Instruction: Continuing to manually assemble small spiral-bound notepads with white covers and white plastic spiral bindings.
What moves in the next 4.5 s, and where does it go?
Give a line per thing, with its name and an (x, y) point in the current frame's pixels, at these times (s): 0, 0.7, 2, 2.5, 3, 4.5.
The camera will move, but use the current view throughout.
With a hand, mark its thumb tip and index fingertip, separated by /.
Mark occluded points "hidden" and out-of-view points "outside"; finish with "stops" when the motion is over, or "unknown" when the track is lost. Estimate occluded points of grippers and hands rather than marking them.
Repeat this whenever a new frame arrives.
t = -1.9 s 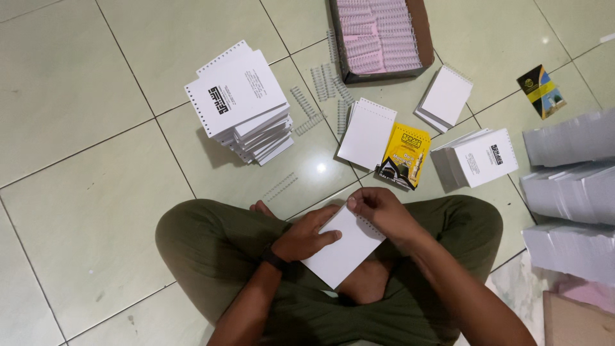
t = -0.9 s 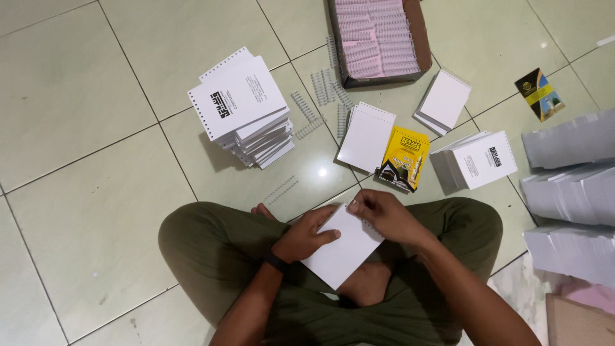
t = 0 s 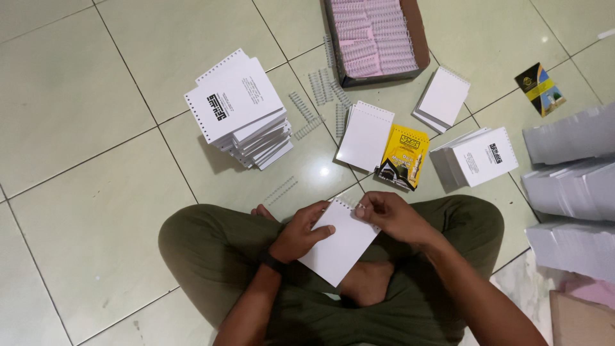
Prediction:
right hand: (354, 214)/(361, 219) (367, 222)/(372, 228) (355, 216)/(360, 213) (350, 217)/(353, 209) (348, 228)/(353, 214) (359, 223)/(359, 218)

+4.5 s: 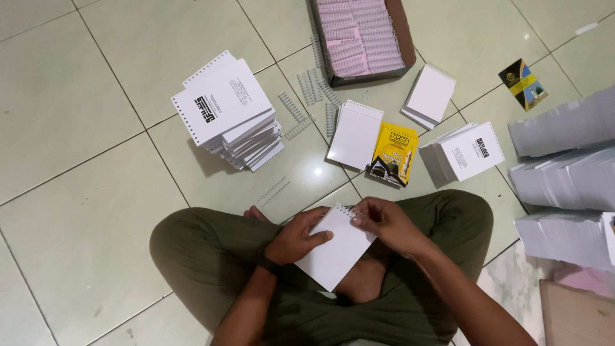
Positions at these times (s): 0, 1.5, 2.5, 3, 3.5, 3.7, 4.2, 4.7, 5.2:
white spiral notepad: (334, 248) (333, 245) (435, 119) (432, 98) (442, 93) (447, 91) (438, 99) (433, 100) (429, 95)
small stack of bound white notepads: (428, 97) (428, 97) (428, 97) (428, 97) (450, 83) (454, 84) (440, 99) (433, 104) (426, 100)
left hand: (333, 229)/(344, 215) (331, 227)/(340, 214) (426, 114)/(419, 94) (426, 98)/(418, 91) (435, 91)/(428, 74) (431, 94)/(438, 53) (436, 96)/(425, 70) (428, 103)/(420, 78) (402, 188)/(401, 190)
right hand: (353, 220)/(352, 215) (338, 212)/(341, 207) (450, 112)/(459, 103) (437, 108)/(447, 109) (443, 100)/(469, 84) (442, 100)/(460, 88) (441, 99)/(448, 103) (445, 99)/(468, 101) (473, 151)/(474, 147)

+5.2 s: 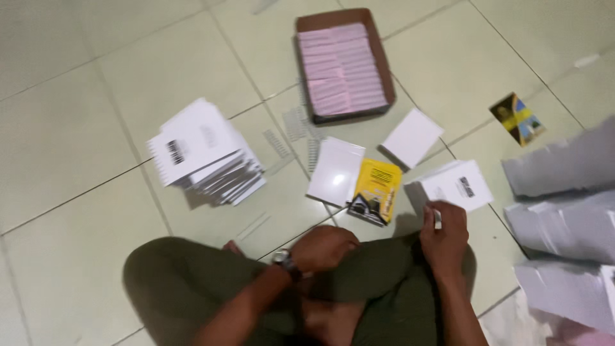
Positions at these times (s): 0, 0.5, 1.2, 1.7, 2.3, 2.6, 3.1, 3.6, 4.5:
punched page block with black logo: (194, 145) (162, 152) (200, 150) (302, 226) (300, 228) (294, 223) (275, 226) (289, 233) (271, 247)
yellow printed cover: (375, 191) (375, 191) (375, 191) (375, 191) (375, 191) (375, 191) (375, 191) (360, 201) (259, 221)
blank white punched cover: (335, 172) (335, 172) (335, 172) (335, 172) (335, 172) (335, 172) (335, 172) (335, 172) (321, 179)
left hand: (355, 245)/(357, 246) (118, 176)/(87, 181) (138, 173)/(116, 156) (272, 236)/(268, 223) (274, 226)/(265, 208) (278, 224)/(276, 216) (266, 219)/(263, 214) (281, 225)/(282, 219) (256, 216)/(253, 210)
right hand: (428, 207)/(429, 202) (189, 155)/(201, 142) (204, 171)/(215, 124) (308, 237)/(316, 231) (305, 244)/(310, 239) (295, 246)/(301, 239) (362, 233)/(353, 206) (366, 231)/(359, 224) (317, 217)/(310, 194)

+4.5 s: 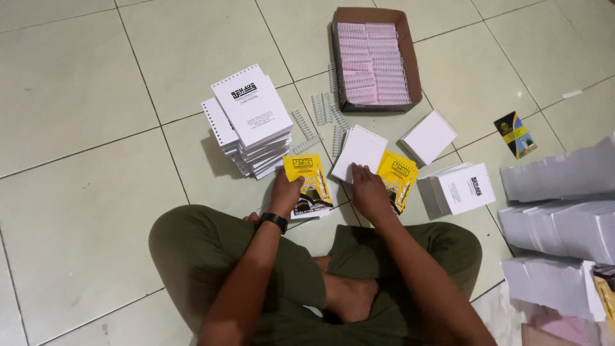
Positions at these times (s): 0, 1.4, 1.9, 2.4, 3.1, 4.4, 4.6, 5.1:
punched page block with black logo: (309, 211) (339, 191) (343, 192) (340, 191) (331, 171) (328, 190) stops
blank white punched cover: (359, 155) (339, 195) (343, 196) (340, 195) (331, 173) (328, 192) stops
white spiral binding: hidden hidden hidden hidden hidden (383, 200) (382, 199) (350, 200)
left hand: (307, 177)/(301, 173) (330, 196)/(328, 178) (330, 196)/(329, 182) (325, 195)/(321, 182) (320, 176)/(314, 172) (318, 191)/(311, 174) (324, 191)/(312, 175) (316, 195)/(317, 182)
right hand: (357, 188)/(353, 166) (347, 202)/(350, 198) (349, 200)/(352, 196) (348, 203)/(350, 201) (331, 204)/(336, 187) (369, 201)/(376, 194) (376, 205)/(378, 187) (343, 200)/(342, 202)

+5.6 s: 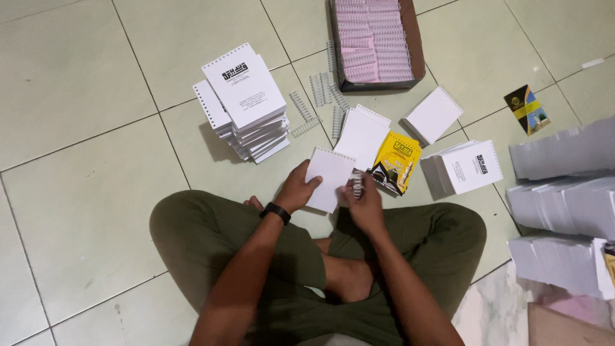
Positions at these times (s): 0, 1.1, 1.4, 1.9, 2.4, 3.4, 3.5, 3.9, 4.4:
punched page block with black logo: (329, 180) (333, 199) stops
blank white punched cover: (329, 180) (333, 199) stops
white spiral binding: (357, 185) (346, 167) (348, 167) (353, 172) (354, 173) (349, 172) (351, 169) stops
left hand: (320, 178)/(319, 169) (336, 194)/(328, 171) (338, 195)/(330, 171) stops
right hand: (347, 188)/(356, 174) (340, 171)/(342, 159) (343, 174)/(346, 162) (342, 175)/(344, 170) (344, 169)/(345, 169) (343, 172)/(346, 169) (344, 168)/(347, 167) (348, 171)/(351, 174) (350, 174)/(355, 176)

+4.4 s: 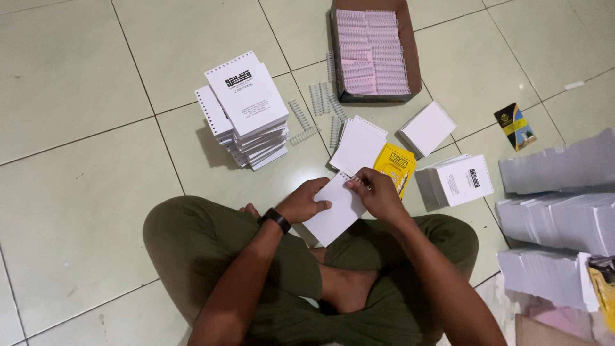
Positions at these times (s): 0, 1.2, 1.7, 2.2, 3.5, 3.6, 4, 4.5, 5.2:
white spiral binding: (353, 180) (351, 179) (353, 182) (357, 186) (356, 188) (357, 189) (357, 191) (359, 192) (358, 185)
right hand: (349, 184)/(353, 186) (361, 186)/(362, 188) (360, 191)/(366, 191) (359, 199)/(372, 197) (353, 193)/(361, 177) (356, 194)/(356, 194) (355, 197)/(359, 193) (359, 205)/(366, 204) (350, 190)/(358, 186)

